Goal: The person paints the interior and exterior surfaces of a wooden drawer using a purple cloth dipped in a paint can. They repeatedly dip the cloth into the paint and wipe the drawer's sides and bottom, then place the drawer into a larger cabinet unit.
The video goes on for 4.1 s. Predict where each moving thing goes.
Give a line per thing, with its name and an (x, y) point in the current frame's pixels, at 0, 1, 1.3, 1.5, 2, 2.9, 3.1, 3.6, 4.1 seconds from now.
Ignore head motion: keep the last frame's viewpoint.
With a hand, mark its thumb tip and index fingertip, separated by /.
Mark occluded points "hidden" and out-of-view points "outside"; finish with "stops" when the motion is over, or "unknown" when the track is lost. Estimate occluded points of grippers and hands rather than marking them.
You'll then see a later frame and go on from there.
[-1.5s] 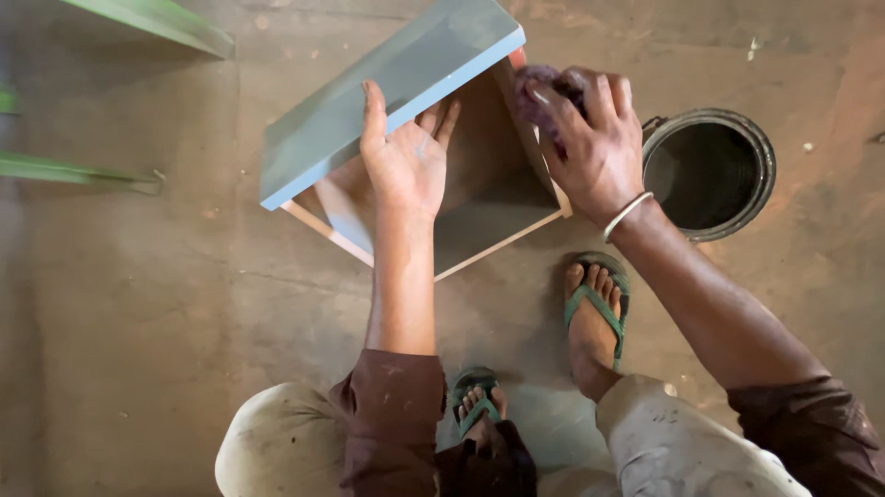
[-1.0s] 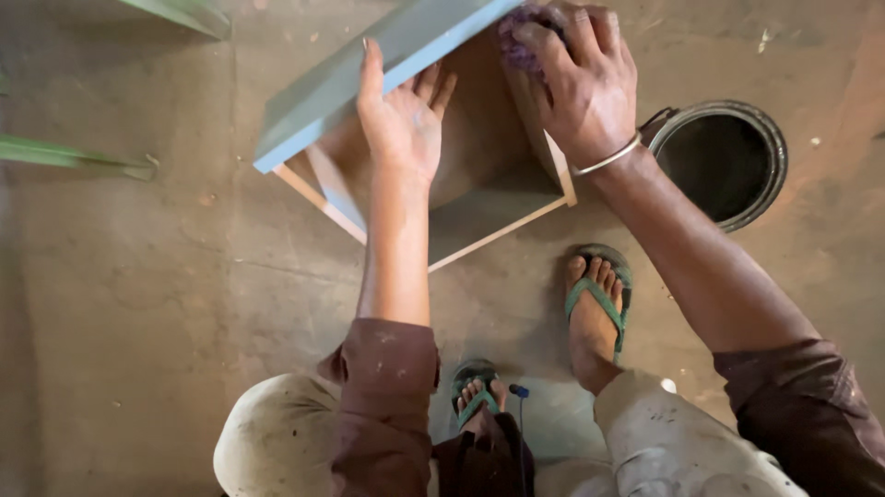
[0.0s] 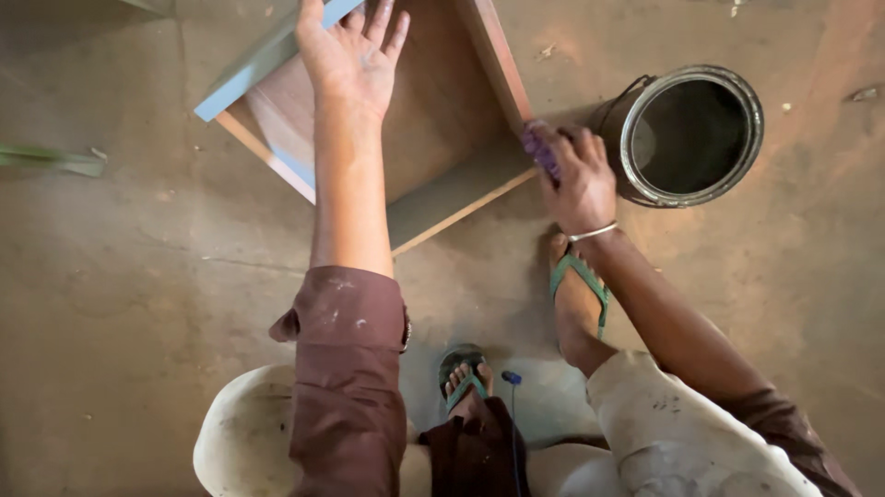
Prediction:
wooden drawer with blue-grey front: (394, 97) (405, 93) (409, 83) (418, 62) (465, 78) (454, 75) (461, 71) (467, 56) (467, 54)
purple cloth: (542, 152) (654, 153) (687, 154) (738, 163) (783, 171) outside (539, 77) (502, 98) (518, 79)
left hand: outside (332, 24)/(373, 7) (384, 70)/(401, 42) (398, 80)/(431, 52) (343, 97)/(379, 54) (352, 103)/(382, 76) (342, 97)/(377, 64) (362, 87)/(402, 53) (350, 81)/(383, 36)
right hand: (551, 175)/(548, 137) (657, 134)/(662, 132) (707, 156)/(683, 114) (761, 159)/(740, 137) (805, 167)/(779, 141) (601, 33)/outside (554, 127)/(532, 62) (530, 172)/(509, 113) (545, 154)/(530, 68)

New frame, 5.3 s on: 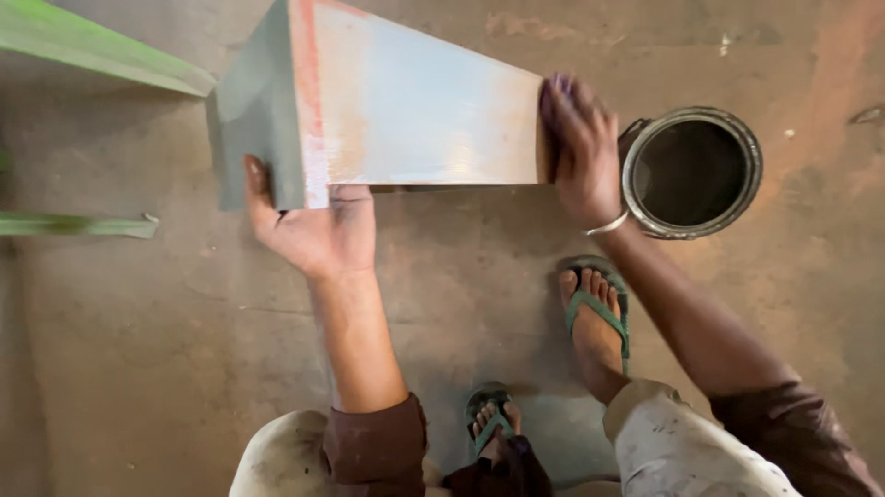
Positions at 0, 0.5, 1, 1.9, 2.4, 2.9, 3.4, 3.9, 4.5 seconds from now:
wooden drawer with blue-grey front: (380, 113) (376, 112) (316, 132) (345, 140) (355, 141) (403, 202) (381, 202) (385, 208) (389, 212)
purple cloth: (555, 110) (498, 139) (367, 35) (670, 167) (692, 171) (710, 175) (717, 225) (504, 182) (477, 139)
left hand: (246, 163)/(277, 110) (267, 165)/(301, 113) (287, 168)/(328, 126) (340, 188)/(350, 165) (282, 116)/(329, 107) (390, 173)/(368, 190) (362, 196)/(308, 188) (432, 127)/(398, 141) (420, 109)/(384, 145)
right hand: (575, 158)/(561, 101) (521, 189)/(498, 130) (409, 59)/outside (683, 178)/(683, 134) (626, 145)/(631, 141) (726, 167)/(700, 154) (730, 221)/(719, 192) (510, 209)/(504, 149) (502, 176)/(489, 128)

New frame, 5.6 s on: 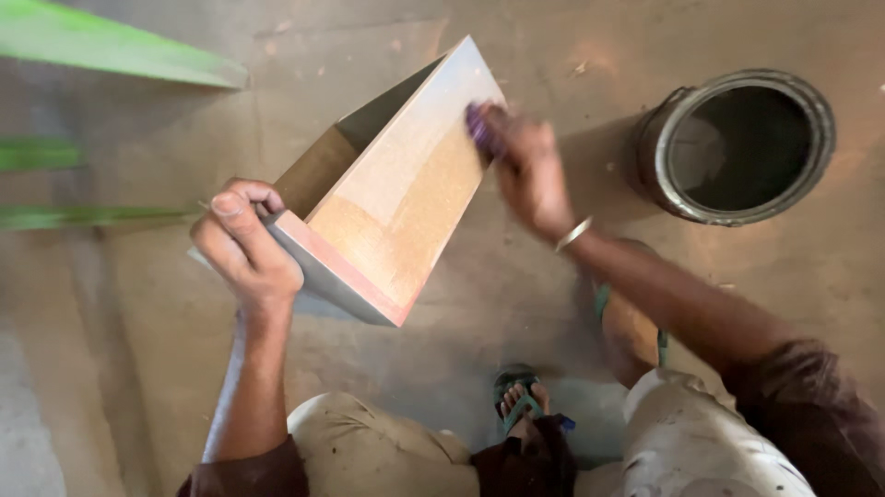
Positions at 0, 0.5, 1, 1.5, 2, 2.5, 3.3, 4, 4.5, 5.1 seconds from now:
wooden drawer with blue-grey front: (373, 193) (380, 176) (380, 175) (370, 185) (367, 196) (359, 184) (375, 212) (383, 116) (406, 146) (434, 151)
purple cloth: (483, 128) (438, 246) (415, 188) (460, 109) (494, 75) (534, 136) (548, 98) (769, 148) (797, 189) outside
left hand: (228, 192)/(276, 210) (220, 190)/(275, 203) (239, 201)/(284, 209) (257, 205)/(298, 211) (241, 199)/(285, 207) (208, 189)/(261, 198) (318, 231)/(331, 236) (436, 176)/(404, 170) (426, 298)/(410, 282) (439, 276)/(426, 259)
right hand: (498, 161)/(478, 115) (469, 260)/(448, 246) (449, 235)/(417, 205) (472, 153)/(441, 114) (518, 112)/(490, 54) (548, 166)/(538, 117) (549, 124)/(537, 74) (776, 157)/(775, 137) (825, 185)/(801, 150) outside

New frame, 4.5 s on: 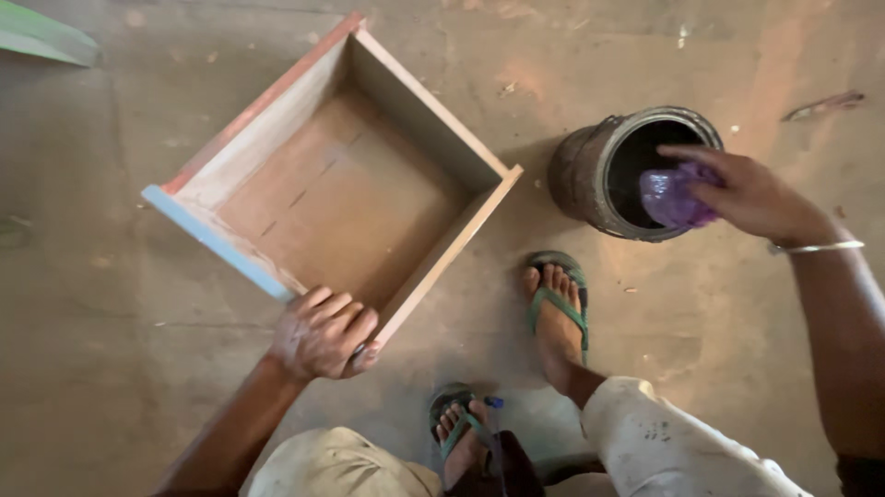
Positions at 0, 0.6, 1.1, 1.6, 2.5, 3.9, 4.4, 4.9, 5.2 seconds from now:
wooden drawer with blue-grey front: (343, 186) (367, 188) (355, 193) (350, 233) (329, 278) (330, 268) (328, 262) (324, 260) (322, 258)
purple cloth: (678, 196) (781, 216) (745, 218) (604, 203) (280, 150) (357, 150) (356, 146) (428, 257) (455, 297)
left hand: (380, 336)/(361, 322) (387, 311)/(372, 295) (449, 122)/(402, 125) (422, 213)/(404, 195) (388, 295)/(368, 253) (384, 291)/(362, 249) (381, 293)/(361, 251) (378, 287)/(353, 239) (379, 283)/(354, 236)
right hand: (696, 191)/(674, 164) (776, 208)/(754, 188) (730, 183)/(707, 156) (617, 209)/(589, 166) (327, 178)/(279, 144) (360, 161)/(346, 137) (374, 170)/(360, 139) (465, 284)/(430, 268) (484, 320)/(450, 312)

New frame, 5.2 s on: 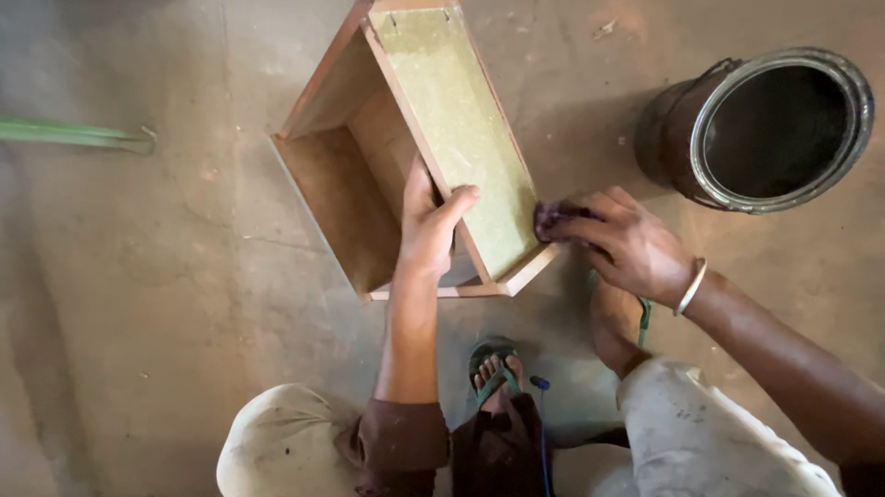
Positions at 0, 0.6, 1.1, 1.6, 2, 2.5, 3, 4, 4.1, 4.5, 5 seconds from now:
wooden drawer with blue-grey front: (415, 155) (413, 155) (411, 156) (410, 146) (435, 136) (441, 129) (437, 129) (429, 117) (429, 108) (430, 110) (421, 123)
purple cloth: (553, 221) (499, 257) (576, 231) (571, 220) (476, 57) (437, 23) (441, 112) outside outside outside (676, 63)
left hand: (472, 192)/(451, 136) (477, 188)/(456, 132) (469, 181)/(448, 126) (464, 184)/(440, 125) (458, 186)/(435, 128) (457, 183)/(435, 128) (357, 177)/(432, 117) (553, 137)/(495, 74) (552, 138)/(494, 74) (565, 128)/(505, 71) (548, 106)/(488, 57)
right hand: (578, 252)/(546, 237) (552, 285)/(511, 273) (601, 258)/(571, 232) (592, 256)/(559, 211) (518, 100)/(475, 58) (494, 71)/(449, 47) (492, 130)/(450, 117) (565, 1)/outside (574, 5)/outside (645, 8)/outside (747, 84)/(754, 77)

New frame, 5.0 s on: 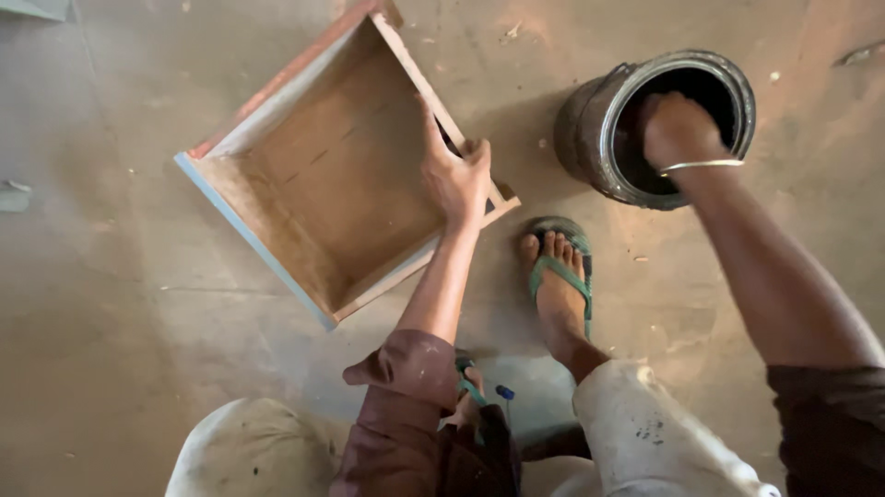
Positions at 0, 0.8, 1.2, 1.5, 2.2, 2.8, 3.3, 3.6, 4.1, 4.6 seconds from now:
wooden drawer with blue-grey front: (348, 166) (362, 153) stops
purple cloth: (584, 111) (655, 202) (404, 269) (414, 258) (510, 196) (539, 168) (526, 118) (494, 25) outside outside
left hand: (479, 146)/(420, 101) (416, 183)/(397, 150) (391, 201)/(362, 168) (385, 203)/(356, 170) (402, 203)/(386, 164) (398, 208)/(385, 166) (369, 163)/(362, 136) (372, 169)/(361, 154) (375, 172)/(362, 163) (374, 176)/(365, 180)
right hand: (651, 127)/(656, 121) (669, 207)/(650, 178) (421, 284)/(400, 272) (427, 276)/(410, 258) (530, 214)/(500, 204) (568, 176)/(538, 160) (537, 131)/(505, 107) (519, 32)/(488, 25) (506, 6)/(475, 5) outside

